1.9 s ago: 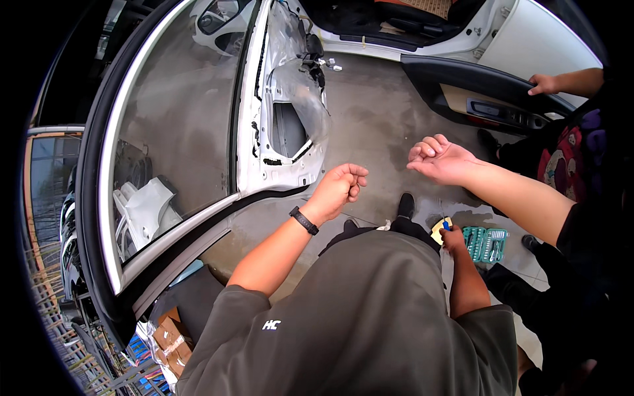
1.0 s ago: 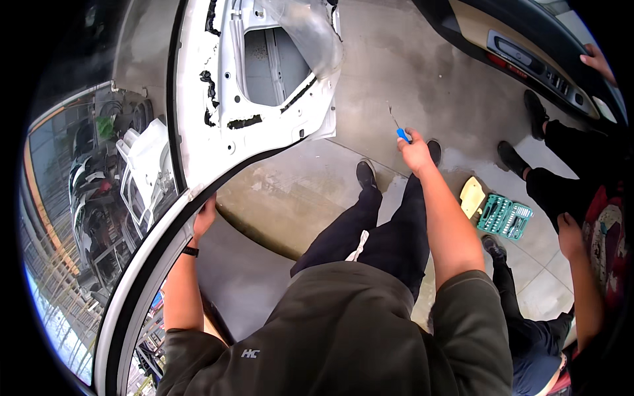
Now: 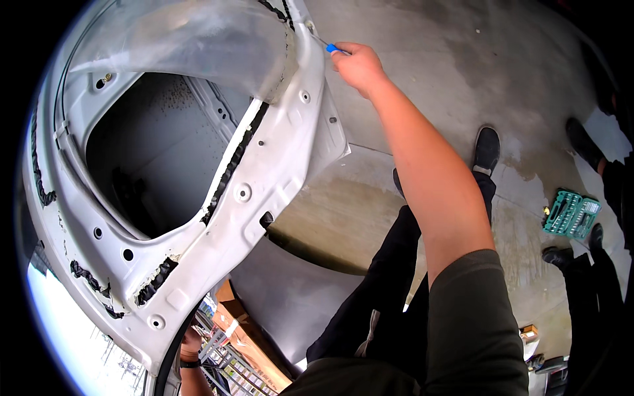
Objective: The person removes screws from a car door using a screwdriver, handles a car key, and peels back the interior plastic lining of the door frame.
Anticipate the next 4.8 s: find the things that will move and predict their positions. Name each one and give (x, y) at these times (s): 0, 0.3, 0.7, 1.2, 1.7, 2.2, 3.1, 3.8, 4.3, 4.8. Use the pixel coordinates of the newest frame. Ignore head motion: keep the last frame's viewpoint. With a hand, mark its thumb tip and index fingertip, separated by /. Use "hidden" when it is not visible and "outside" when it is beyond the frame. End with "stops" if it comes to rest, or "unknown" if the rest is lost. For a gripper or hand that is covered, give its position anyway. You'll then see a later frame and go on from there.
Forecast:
blue-handled pry tool: (330, 48) (334, 39) (337, 41) (343, 39) (341, 44) (328, 59) (385, 86) (431, 188) (387, 231) (424, 271)
left hand: (183, 312)/(191, 325) (185, 321)/(191, 330) (187, 322)/(192, 330) (194, 323)/(196, 328) (195, 325)/(196, 328) (198, 333)/(198, 334) (210, 305)/(207, 299) (199, 288)/(197, 271) (187, 285)/(185, 273) (176, 267)/(179, 260)
right hand: (333, 53)/(334, 48) (339, 42)/(340, 40) (340, 46)/(341, 41) (349, 41)/(347, 35) (344, 49)/(344, 42) (332, 61)/(328, 59) (382, 101)/(386, 89) (416, 181)/(422, 194) (379, 225)/(382, 227) (419, 263)/(420, 262)

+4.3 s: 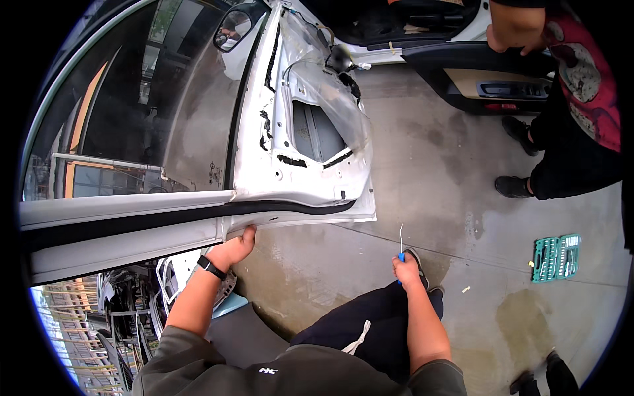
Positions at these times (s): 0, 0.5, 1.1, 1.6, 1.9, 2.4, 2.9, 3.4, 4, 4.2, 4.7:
blue-handled pry tool: (401, 254) (427, 317) (450, 362) (471, 221) hidden hidden hidden hidden hidden hidden hidden
black-handled screwdriver: hidden hidden (540, 257) (540, 257) (540, 257) (540, 257) (540, 257) (540, 257) (552, 271) (539, 286) (512, 347)
left hand: (251, 226)/(249, 224) (251, 211)/(250, 214) (259, 195)/(254, 201) (258, 205)/(260, 202) (251, 205)/(249, 211) (355, 302)/(345, 303) (482, 334)/(476, 343) (491, 321)/(484, 331) (513, 333)/(509, 342) (458, 320)/(458, 323) (313, 250)/(299, 224)
right hand: (394, 257)/(396, 260) (422, 317)/(423, 317) (444, 362)/(446, 357) (477, 292)/(477, 290) (482, 301)/(483, 297) (509, 349)/(506, 348) (535, 283)/(534, 283) (538, 270)/(537, 269) (545, 277)/(543, 275) (525, 295)/(526, 290) (500, 353)/(503, 350)

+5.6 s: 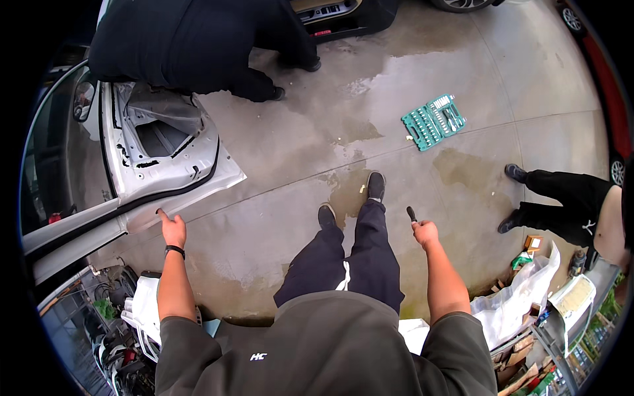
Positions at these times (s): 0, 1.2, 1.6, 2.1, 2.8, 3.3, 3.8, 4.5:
black-handled screwdriver: (412, 216) hidden hidden (234, 312) hidden hidden hidden hidden
left hand: (176, 218)/(158, 210) (166, 229)/(150, 225) (230, 259)/(236, 248) (215, 302)/(229, 287) (218, 300)/(223, 298) (185, 282)/(189, 278) (206, 303)/(211, 302) (202, 302)/(207, 300)
right hand: (413, 224)/(415, 229) (397, 205)/(397, 203) (303, 261)/(300, 253) (236, 319)/(229, 314) (169, 205)/(171, 200) stops

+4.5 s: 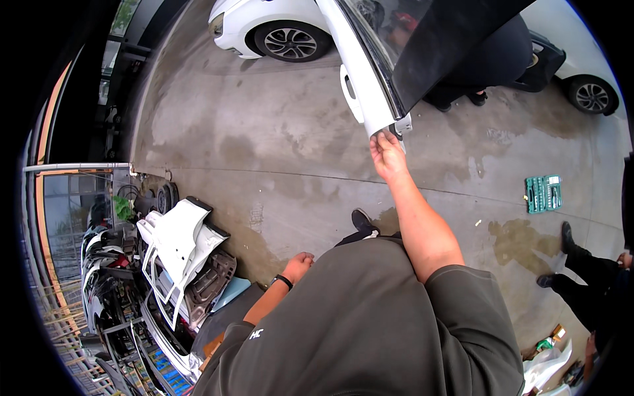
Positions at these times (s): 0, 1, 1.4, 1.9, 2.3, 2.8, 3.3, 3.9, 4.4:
left hand: (310, 258)/(313, 258) (310, 256)/(312, 256) (311, 258)/(313, 257) (314, 251)/(317, 251) (313, 241)/(317, 241) (314, 249)/(317, 249) (319, 258)/(322, 259) (320, 252)/(324, 254) (315, 253)/(319, 254)
right hand: (380, 133)/(382, 130) (378, 131)/(379, 132) (375, 134)/(377, 130) (377, 140)/(382, 128) (378, 142)/(392, 132) (384, 140)/(394, 130) (391, 127)/(389, 117) (390, 130)/(395, 121) (387, 134)/(391, 125)

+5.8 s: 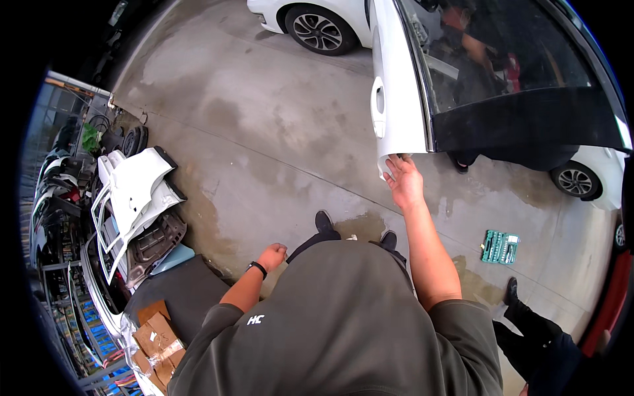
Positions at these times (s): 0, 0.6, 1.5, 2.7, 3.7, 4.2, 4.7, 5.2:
left hand: (284, 250)/(287, 252) (283, 237)/(285, 239) (282, 239)/(285, 239) (281, 242)/(283, 242) (282, 259)/(284, 262) (279, 267)/(284, 268) (251, 246)/(257, 247) (247, 220)/(252, 223)
right hand: (399, 159)/(401, 152) (396, 160)/(399, 151) (390, 160)/(395, 152) (391, 160)/(395, 154) (409, 248)/(408, 244) (381, 229)/(382, 226) (346, 172)/(349, 170) (342, 157)/(342, 159)

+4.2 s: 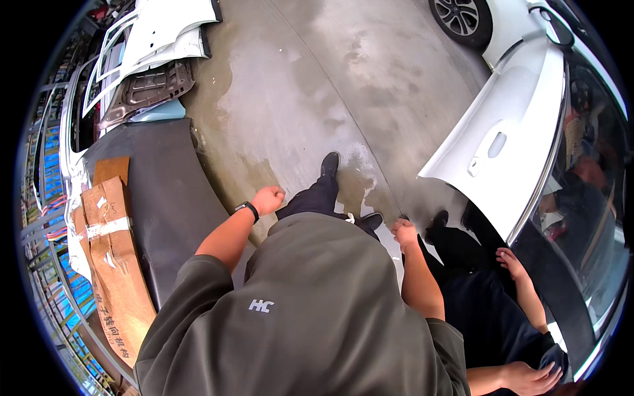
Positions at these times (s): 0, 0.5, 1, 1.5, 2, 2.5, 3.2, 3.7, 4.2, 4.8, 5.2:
left hand: (281, 195)/(283, 197) (264, 153)/(267, 156) (277, 123)/(279, 129) (284, 45)/(287, 50) (273, 35)/(274, 42) outside outside outside outside outside outside
right hand: (395, 224)/(395, 220) (409, 157)/(409, 155) (410, 136)/(407, 137) (399, 16)/(397, 19) (414, 47)/(413, 49) (408, 6)/(411, 11) (444, 26)/(445, 33) (447, 12)/(447, 18) (456, 17)/(456, 24) (446, 31)/(446, 38) (441, 46)/(440, 51)

